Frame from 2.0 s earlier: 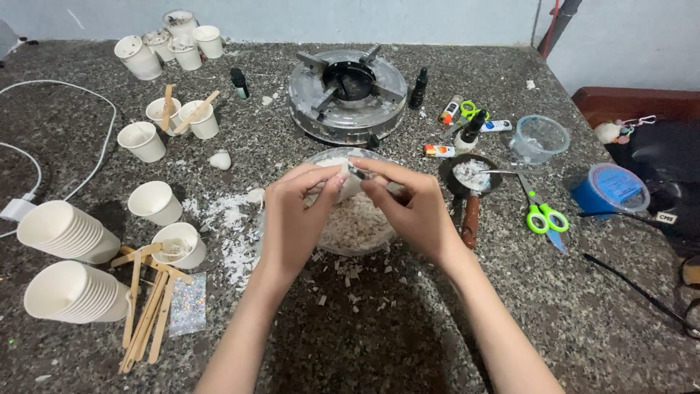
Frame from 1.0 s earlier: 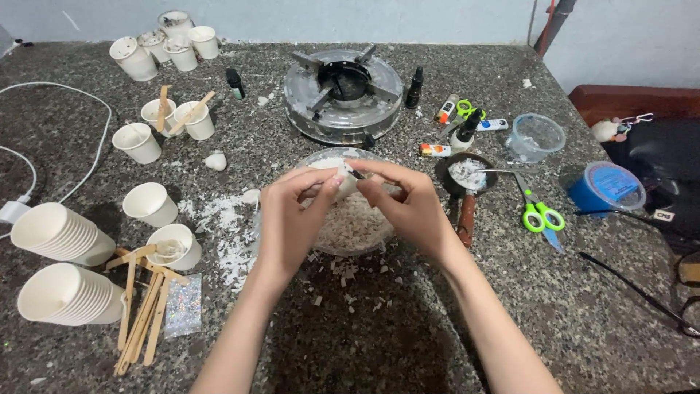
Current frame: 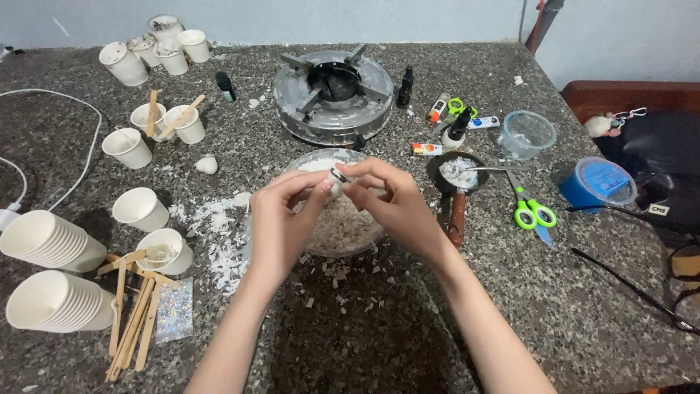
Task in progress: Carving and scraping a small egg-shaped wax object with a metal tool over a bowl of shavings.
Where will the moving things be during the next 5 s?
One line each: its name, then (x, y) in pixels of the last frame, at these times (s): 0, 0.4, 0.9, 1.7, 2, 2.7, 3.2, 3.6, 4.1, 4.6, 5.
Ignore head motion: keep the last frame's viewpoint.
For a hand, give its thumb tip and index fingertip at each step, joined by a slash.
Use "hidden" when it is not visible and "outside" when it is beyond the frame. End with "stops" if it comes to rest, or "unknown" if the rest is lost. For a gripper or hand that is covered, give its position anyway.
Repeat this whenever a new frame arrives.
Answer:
right hand: (339, 187)/(333, 168) (338, 191)/(332, 167) (342, 187)/(334, 171) (352, 185)/(341, 169) (355, 188)/(341, 169) (351, 185)/(340, 174) (356, 185)/(345, 172) (354, 190)/(341, 169) (353, 189)/(340, 171) (349, 188)/(338, 173) (355, 178)/(340, 170)

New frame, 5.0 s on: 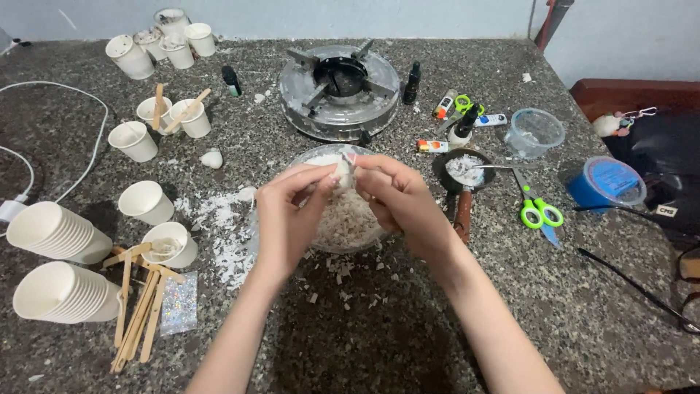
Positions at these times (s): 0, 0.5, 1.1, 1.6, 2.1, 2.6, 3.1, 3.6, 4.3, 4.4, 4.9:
slim metal carving tool: (350, 163) (339, 176) (343, 173) (344, 175) (347, 174) (348, 170) (349, 168) (345, 171) (344, 175) stops
left hand: (336, 181)/(340, 167) (329, 174)/(337, 172) (337, 174)/(347, 179) (333, 173)/(343, 185) (335, 175)/(342, 173) (334, 180)/(341, 174) (337, 179)/(342, 170) (331, 177)/(339, 175) (331, 178)/(340, 169) stops
right hand: (361, 173)/(346, 166) (344, 184)/(336, 159) (346, 181)/(338, 166) (341, 181)/(335, 164) (350, 181)/(339, 165) (351, 178)/(340, 164) (355, 178)/(341, 163) (349, 181)/(335, 166) (347, 186)/(335, 163) stops

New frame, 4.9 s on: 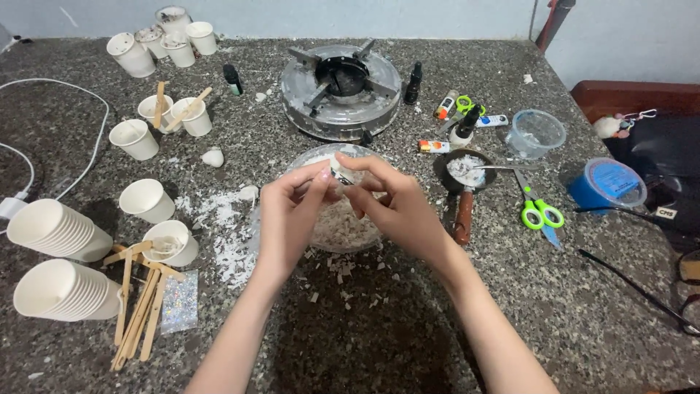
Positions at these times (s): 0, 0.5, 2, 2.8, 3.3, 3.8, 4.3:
right hand: (347, 188)/(335, 162) (348, 184)/(336, 162) (351, 185)/(339, 157) (351, 185)/(335, 157) (348, 185)/(331, 154) (345, 184)/(334, 158) (358, 179)/(343, 162)

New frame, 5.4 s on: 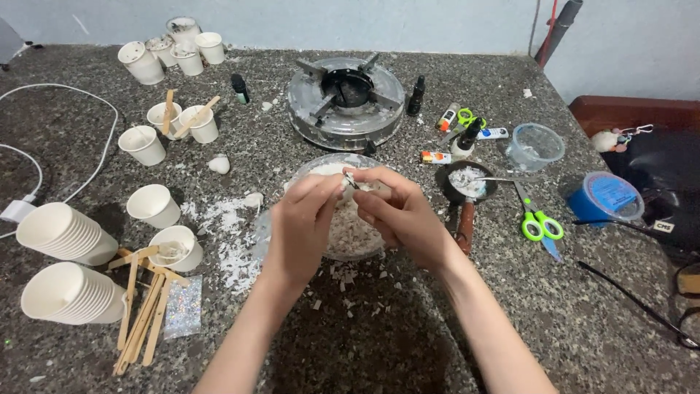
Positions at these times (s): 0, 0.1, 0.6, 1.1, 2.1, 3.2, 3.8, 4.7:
left hand: (344, 186)/(351, 179) (343, 187)/(350, 180) (340, 189)/(349, 180) (344, 188)/(353, 183) (339, 184)/(346, 177) (342, 186)/(351, 181) (339, 186)/(350, 184) (341, 185)/(337, 164)
right hand: (360, 196)/(346, 178) (361, 194)/(347, 178) (355, 196)/(346, 177) (363, 190)/(352, 179) (357, 198)/(345, 176) (359, 195)/(350, 182) (353, 199)/(343, 179) (368, 178)/(351, 169)

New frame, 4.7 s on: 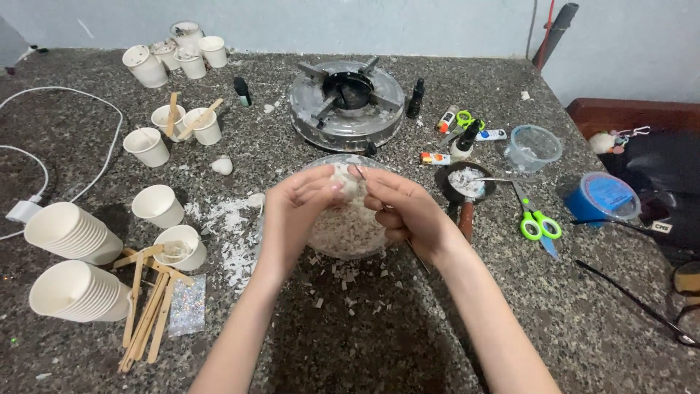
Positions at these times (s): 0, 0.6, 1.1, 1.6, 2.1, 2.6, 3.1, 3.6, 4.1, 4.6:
white egg-shaped wax figure: (346, 184) (333, 185) hidden hidden hidden (350, 182) (336, 179) (327, 174) (334, 175) (341, 181)
slim metal carving tool: (361, 174) (371, 167) (365, 173) (357, 173) (370, 168) (385, 164) (371, 168) (357, 186) (364, 176) (365, 175)
left hand: (342, 186)/(338, 165) (320, 185)/(332, 167) (370, 192)/(377, 184) (534, 183)/(531, 189) (505, 116)/(513, 103) (348, 204)/(342, 172) (354, 198)/(332, 156) (342, 195)/(320, 145) (349, 196)/(325, 152) (362, 206)/(339, 157)
right hand: (368, 179)/(352, 170) (378, 177)/(360, 165) (364, 182)/(351, 178) (361, 184)/(361, 205) (378, 180)/(369, 182) (385, 169)/(379, 187) (381, 175)/(375, 163) (359, 195)/(352, 163) (365, 186)/(357, 163) (368, 185)/(360, 162)

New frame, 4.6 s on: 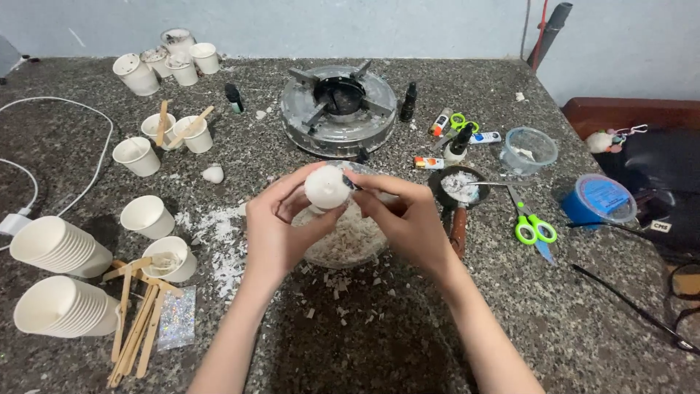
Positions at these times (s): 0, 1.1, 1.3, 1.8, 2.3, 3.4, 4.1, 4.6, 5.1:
slim metal carving tool: (351, 184) (350, 184) (338, 200) (350, 185) (342, 196) (341, 193) (336, 200) (349, 185) (334, 203)
left hand: (349, 215)/(325, 165) (343, 213)/(317, 165) (333, 207)/(308, 163) (341, 214)/(317, 168) (337, 211)/(314, 165) (340, 213)/(315, 166) (333, 210)/(308, 161) (341, 216)/(315, 167) (334, 211)/(308, 162)
right hand: (355, 194)/(345, 171) (349, 194)/(343, 177) (343, 214)/(333, 171) (349, 196)/(340, 173) (343, 206)/(334, 178) (343, 202)/(334, 179) (343, 211)/(328, 178) (352, 199)/(340, 181) (342, 216)/(331, 183)

